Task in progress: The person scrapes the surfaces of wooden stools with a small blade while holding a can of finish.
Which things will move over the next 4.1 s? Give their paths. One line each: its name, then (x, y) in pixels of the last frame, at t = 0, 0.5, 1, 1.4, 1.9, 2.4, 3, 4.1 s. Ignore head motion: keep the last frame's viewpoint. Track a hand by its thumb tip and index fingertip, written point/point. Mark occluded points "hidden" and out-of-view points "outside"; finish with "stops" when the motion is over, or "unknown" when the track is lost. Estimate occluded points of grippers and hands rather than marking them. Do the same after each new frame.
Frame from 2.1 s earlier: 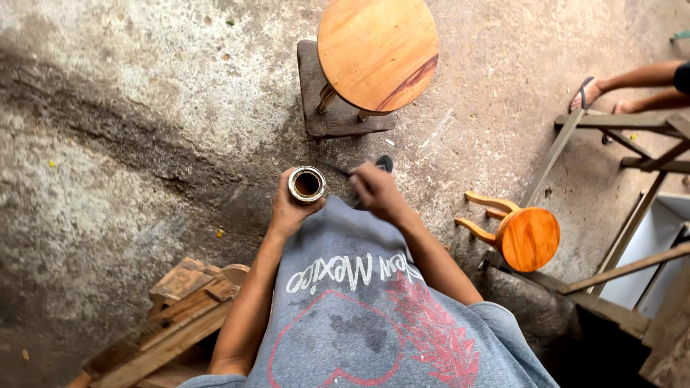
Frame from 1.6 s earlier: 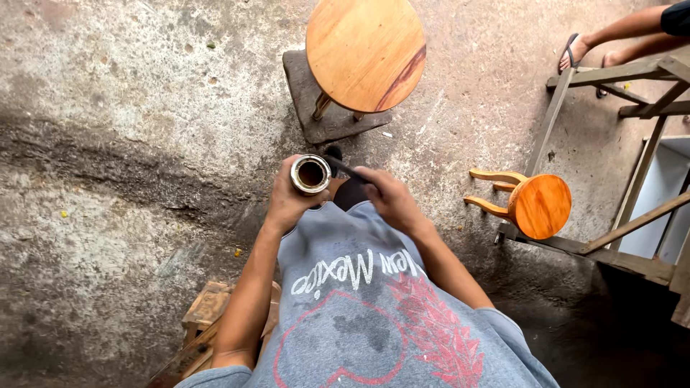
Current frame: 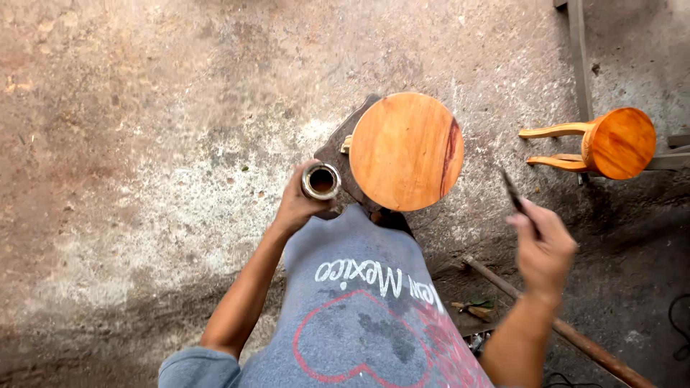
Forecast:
small open can of wood finish: (321, 181) (378, 183) (355, 171) (369, 177) (348, 182) (320, 199) (329, 237) (144, 320)
small black-handled knife: (516, 200) (413, 189) (465, 187) (451, 181) (420, 177) (372, 189) (400, 248) (172, 315)
left hand: (338, 203)/(321, 162) (389, 206)/(378, 165) (373, 192)/(355, 158) (381, 200)/(366, 160) (357, 206)/(342, 162) (326, 220)/(315, 180) (337, 263)/(324, 219) (154, 348)/(142, 301)
right hand: (516, 216)/(520, 198) (435, 207)/(429, 186) (469, 199)/(471, 181) (456, 192)/(460, 172) (426, 188)/(427, 167) (379, 199)/(380, 179) (401, 263)/(406, 244) (178, 329)/(176, 308)

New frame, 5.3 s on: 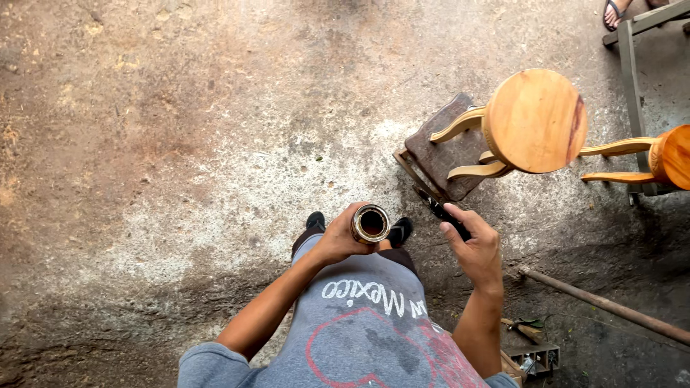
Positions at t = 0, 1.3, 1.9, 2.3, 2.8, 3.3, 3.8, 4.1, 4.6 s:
small open can of wood finish: (371, 223) (546, 222) (544, 220) (545, 221) (499, 211) (396, 202) (280, 194) (214, 149) (172, 33)
small black-handled knife: (444, 214) (613, 234) (606, 223) (607, 227) (568, 210) (452, 180) (308, 143) (225, 85) outside
left hand: (376, 250)/(373, 206) (547, 249)/(545, 206) (546, 248)/(542, 204) (547, 248)/(543, 206) (505, 238)/(495, 195) (404, 228)/(391, 184) (297, 212)/(269, 174) (239, 159)/(206, 130) (194, 44)/(162, 13)
right hand: (442, 224)/(448, 205) (613, 247)/(617, 232) (607, 237)/(610, 222) (607, 240)/(611, 224) (571, 222)/(573, 205) (456, 192)/(457, 173) (315, 151)/(308, 134) (239, 91)/(226, 74) outside

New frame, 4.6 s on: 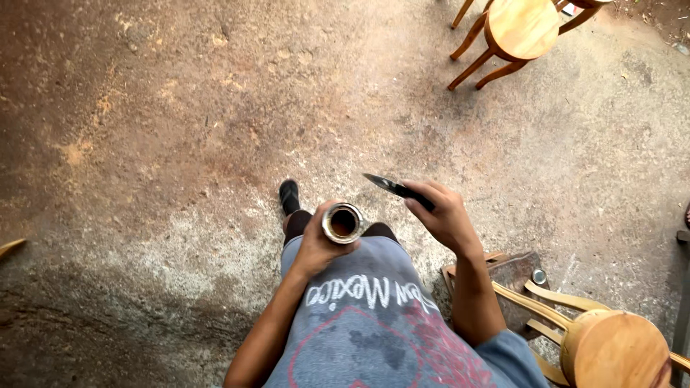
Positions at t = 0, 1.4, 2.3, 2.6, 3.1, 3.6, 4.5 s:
small open can of wood finish: (343, 223) (369, 82) (442, 259) (465, 332) outside outside outside
small black-handled knife: (399, 190) (415, 117) (468, 332) outside outside outside outside
left hand: (360, 244)/(341, 200) (355, 98)/(385, 69) (422, 274)/(459, 250) (442, 339)/(484, 330) outside outside outside
right hand: (407, 203)/(405, 183) (408, 123)/(427, 120) (458, 338)/(476, 337) outside outside outside outside

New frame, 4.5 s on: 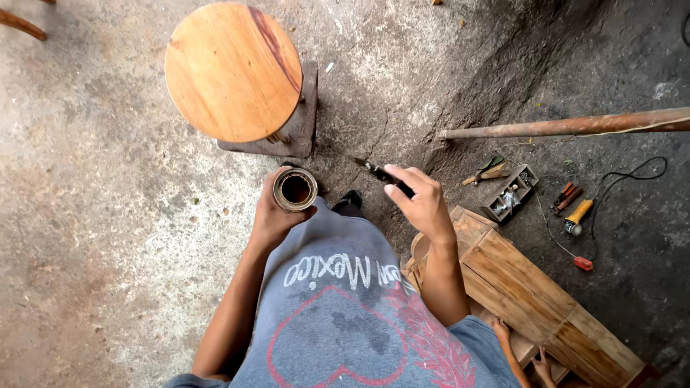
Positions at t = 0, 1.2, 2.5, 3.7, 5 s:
small open can of wood finish: (295, 190) (416, 138) (414, 152) (268, 127) (274, 78)
small black-handled knife: (382, 175) (508, 115) (502, 115) (335, 89) (301, 29)
left hand: (314, 210)/(290, 168) (438, 161)/(412, 120) (442, 167)/(407, 133) (292, 135)/(251, 111) (290, 84)/(250, 66)
right hand: (387, 186)/(388, 166) (514, 130)/(516, 107) (509, 128)/(504, 106) (346, 97)/(336, 75) (320, 31)/(302, 22)

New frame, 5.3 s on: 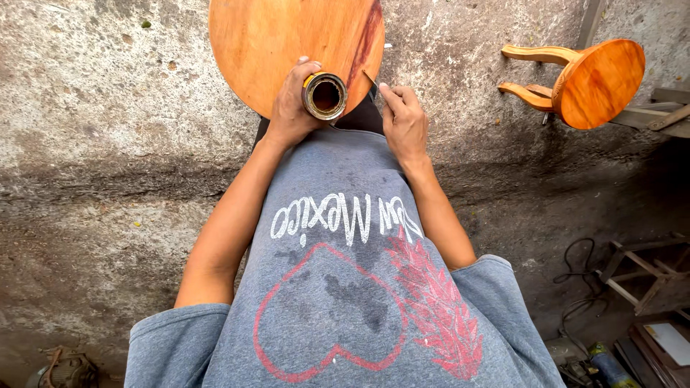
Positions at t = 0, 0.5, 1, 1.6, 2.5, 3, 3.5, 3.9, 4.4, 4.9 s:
small open can of wood finish: (325, 96) (324, 95) (324, 96) (322, 95) (321, 93) (319, 95) (321, 95) (308, 81) stops
small black-handled knife: (376, 87) (379, 89) (379, 92) (379, 82) (385, 88) (389, 89) (378, 103) (373, 104) (375, 106) (374, 110)
left hand: (337, 110)/(317, 67) (337, 110)/(316, 67) (336, 111)/(317, 67) (337, 112)/(316, 67) (335, 112)/(316, 67) (335, 113)/(316, 67) (334, 114)/(315, 68) (323, 101)/(300, 59) stops
right hand: (387, 101)/(382, 85) (387, 107)/(381, 88) (385, 105)/(380, 88) (388, 100)/(382, 84) (394, 108)/(387, 88) (397, 104)/(390, 86) (384, 113)/(372, 101) (383, 117)/(378, 102) (384, 121)/(377, 105) (384, 124)/(376, 107)

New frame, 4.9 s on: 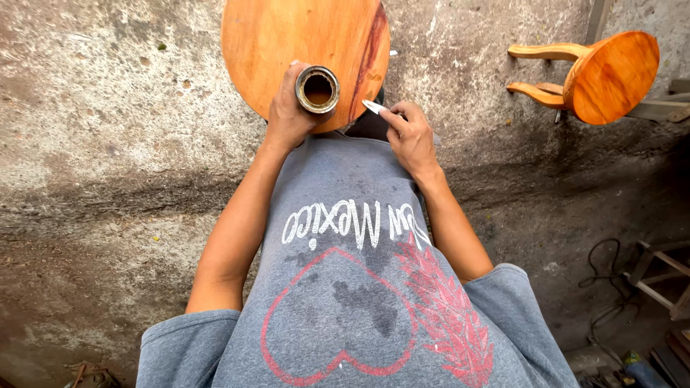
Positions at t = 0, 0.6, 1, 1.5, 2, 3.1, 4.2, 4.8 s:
small open can of wood finish: (317, 89) (319, 90) (334, 94) (317, 88) stops
small black-handled knife: (382, 111) (382, 109) (351, 98) (384, 106) (369, 96) (373, 89) (371, 92) (374, 63)
right hand: (392, 124)/(384, 108) (394, 114)/(386, 102) (365, 105)/(363, 103) (390, 115)/(387, 102) (381, 110)/(376, 97) (385, 106)/(372, 91) (384, 103)/(362, 94) (391, 79)/(379, 63)

